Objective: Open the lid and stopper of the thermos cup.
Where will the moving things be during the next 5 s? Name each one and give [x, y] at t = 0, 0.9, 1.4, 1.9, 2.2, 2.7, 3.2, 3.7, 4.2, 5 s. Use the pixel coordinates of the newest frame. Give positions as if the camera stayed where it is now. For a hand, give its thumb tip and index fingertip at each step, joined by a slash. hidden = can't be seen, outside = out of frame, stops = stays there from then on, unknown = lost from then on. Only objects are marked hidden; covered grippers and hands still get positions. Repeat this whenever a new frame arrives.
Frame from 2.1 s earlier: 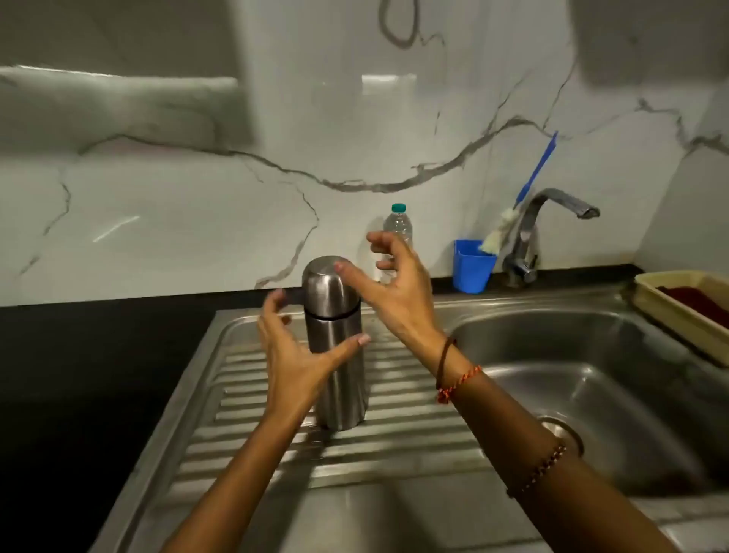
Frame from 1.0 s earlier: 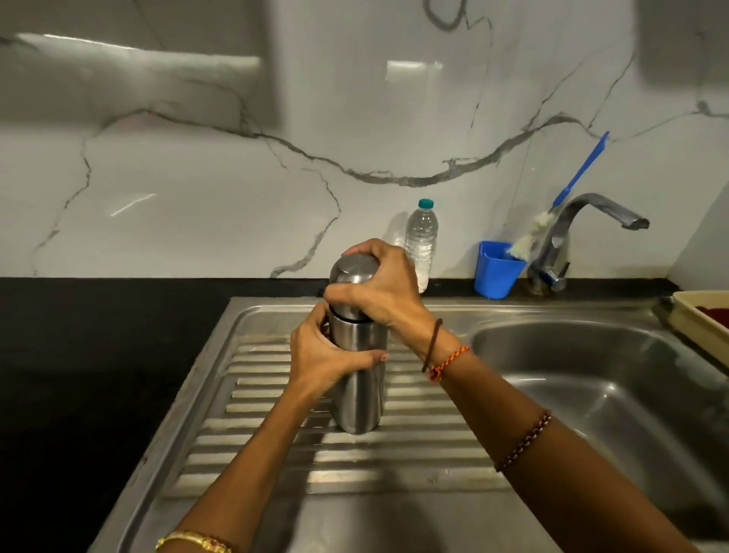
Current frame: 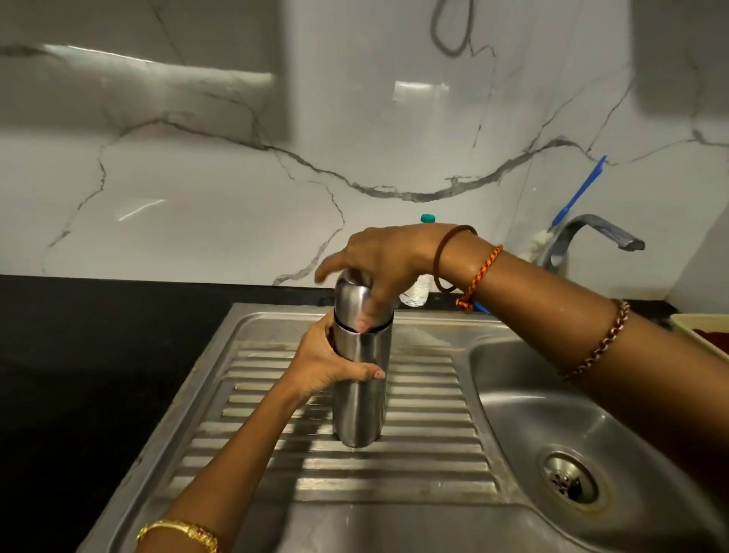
steel cup-shaped thermos lid: [362, 300] [362, 303] [362, 298] [384, 243] [439, 291] [414, 349] stops
left hand: [379, 377]/[363, 321] [382, 378]/[366, 321] [380, 381]/[364, 326] [384, 385]/[368, 325] [386, 387]/[368, 329] [386, 379]/[368, 324] [396, 383]/[365, 322] [393, 378]/[353, 316] [384, 377]/[343, 308] [396, 357]/[358, 324]
right hand: [350, 316]/[317, 269] [361, 291]/[383, 294] [357, 317]/[327, 287] [360, 248]/[366, 216] [450, 284]/[434, 292] [395, 359]/[418, 339] [399, 256]/[403, 253] [324, 279]/[366, 278] [320, 293]/[376, 279] [323, 277]/[373, 282]

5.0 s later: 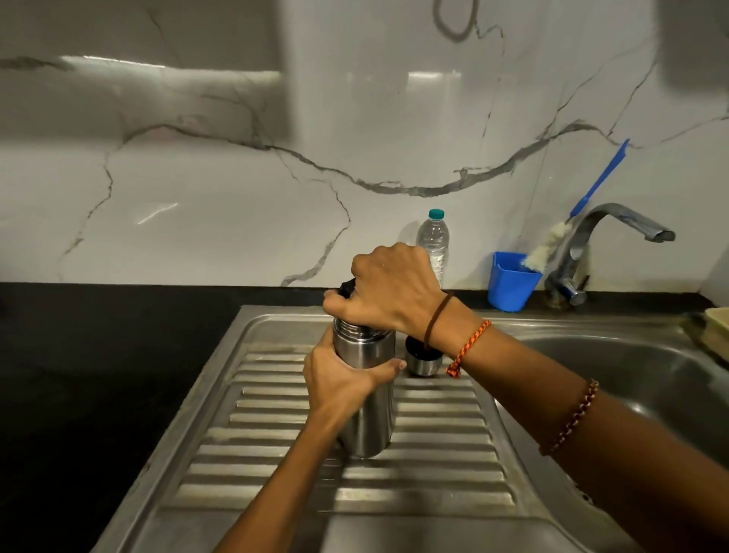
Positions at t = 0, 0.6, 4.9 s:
left hand: [402, 363]/[362, 328] [399, 376]/[373, 332] [382, 382]/[373, 337]
right hand: [322, 282]/[374, 286] [324, 321]/[333, 286] unknown

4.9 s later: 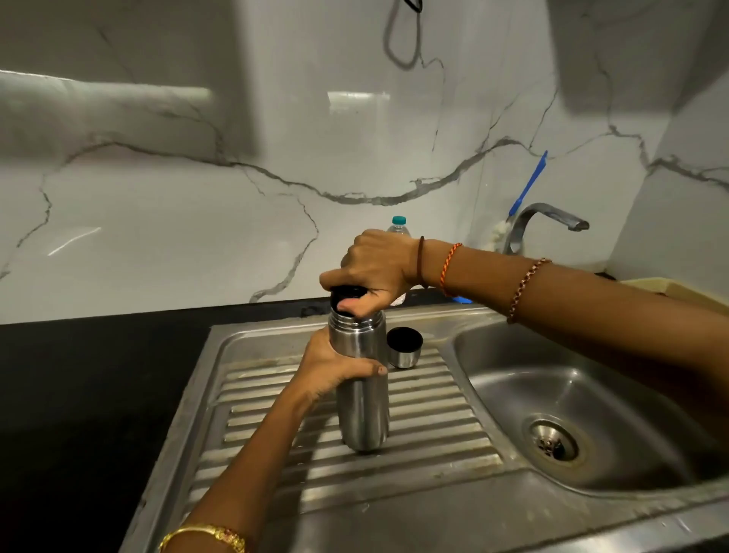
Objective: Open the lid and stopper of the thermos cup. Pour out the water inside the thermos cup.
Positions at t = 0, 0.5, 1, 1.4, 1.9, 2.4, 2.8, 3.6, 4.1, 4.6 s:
steel thermos body: [362, 385] [364, 388] [363, 385] [364, 384] [364, 371] [337, 357] [345, 355] [348, 358] [521, 348] [581, 374]
black thermos stopper: hidden [350, 292] [354, 296] [364, 289] [400, 268] [376, 353] [374, 353] [364, 356] [358, 358] [358, 358]
left hand: [383, 371]/[368, 332] [385, 379]/[374, 338] [384, 377]/[374, 339] [388, 378]/[375, 337] [391, 378]/[375, 336] [369, 363]/[337, 325] [375, 364]/[340, 320] [381, 416]/[341, 369] [538, 413]/[486, 361] [609, 400]/[555, 379]

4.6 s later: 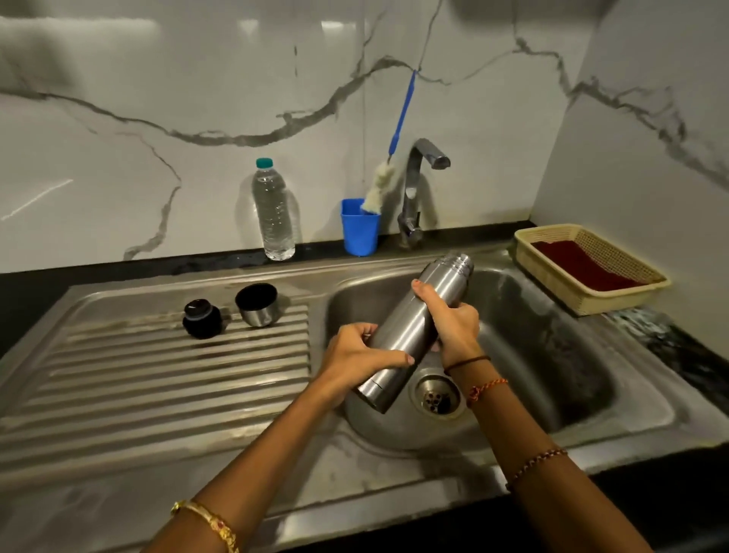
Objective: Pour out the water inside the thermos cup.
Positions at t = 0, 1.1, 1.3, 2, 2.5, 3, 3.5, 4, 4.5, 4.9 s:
steel thermos body: [413, 331] [431, 350] [429, 350] [425, 351] [428, 348] [425, 349] [418, 352] [419, 343] [423, 338] [419, 351]
left hand: [416, 359]/[390, 337] [440, 371]/[407, 352] [440, 370]/[404, 349] [438, 364]/[407, 348] [439, 363]/[411, 349] [438, 365]/[410, 345] [436, 355]/[400, 337] [450, 341]/[422, 320] [458, 337]/[432, 316] [445, 350]/[412, 327]
right hand: [411, 281]/[428, 298] [431, 309]/[438, 324] [436, 306]/[444, 321] [433, 307]/[435, 325] [433, 309]/[441, 327] [434, 311]/[442, 330] [433, 312]/[428, 335] [442, 313]/[426, 335] [443, 318]/[423, 340] [443, 310]/[424, 332]

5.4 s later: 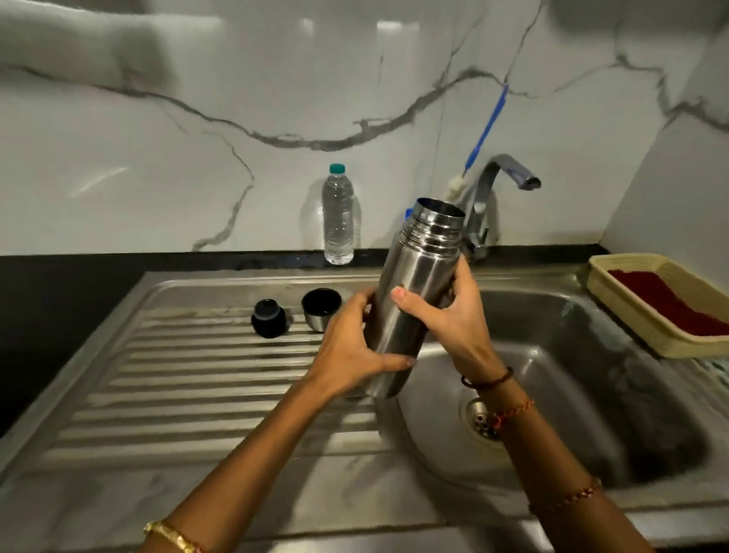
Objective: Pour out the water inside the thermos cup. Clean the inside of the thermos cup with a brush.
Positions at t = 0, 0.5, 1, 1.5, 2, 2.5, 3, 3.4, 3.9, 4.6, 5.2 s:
steel thermos body: [412, 296] [239, 304] [204, 309] [205, 312] [189, 307] [191, 304] [188, 311] [183, 311] stops
blue and white bottle brush: [465, 172] [465, 172] [465, 172] [465, 172] [465, 172] [465, 172] [465, 172] [467, 169] [460, 145] [503, 139] [448, 270]
left hand: [413, 363]/[387, 290] [265, 352]/[240, 287] [229, 356]/[209, 297] [237, 357]/[210, 304] [227, 350]/[181, 298] [223, 350]/[185, 300] [225, 346]/[182, 299] [223, 344]/[179, 302] [224, 343]/[183, 300] [224, 347]/[180, 303] [230, 332]/[166, 291]
right hand: [391, 294]/[422, 246] [213, 296]/[236, 254] [173, 299]/[205, 267] [165, 313]/[206, 272] [241, 279]/[248, 270] [321, 259]/[313, 225] [437, 188]/[436, 163] [439, 207]/[439, 181] [443, 173]/[446, 167] [487, 155]/[492, 156] [446, 263]/[448, 274]

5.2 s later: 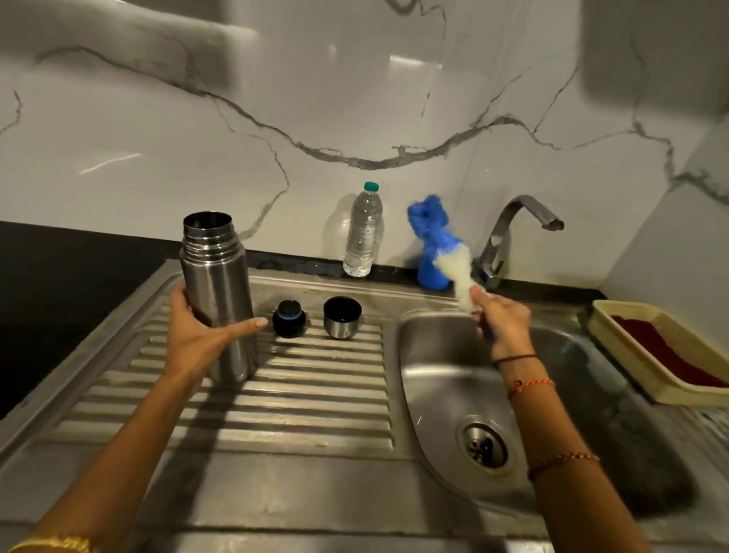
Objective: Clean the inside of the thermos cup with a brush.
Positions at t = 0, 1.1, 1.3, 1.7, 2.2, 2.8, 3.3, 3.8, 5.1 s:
steel thermos body: [219, 298] [350, 224] [353, 239] [384, 265] [409, 262] [384, 249] [420, 241] [415, 242] [452, 252]
blue and white bottle brush: [469, 294] [535, 337] [542, 359] [537, 381] [521, 372] [505, 348] [494, 355] [494, 347] [510, 346]
left hand: [264, 325]/[205, 278] [362, 247]/[370, 197] [355, 281]/[386, 228] [381, 300]/[423, 255] [398, 297]/[445, 251] [383, 285]/[426, 237] [434, 265]/[458, 243] [434, 266]/[449, 236] [459, 265]/[425, 208]
right hand: [470, 287]/[471, 298] [514, 340]/[529, 318] [523, 351]/[522, 339] [511, 364]/[505, 357] [500, 352]/[487, 347] [523, 359]/[514, 382] [500, 360]/[496, 376] [508, 383]/[505, 388] [512, 347]/[517, 379]

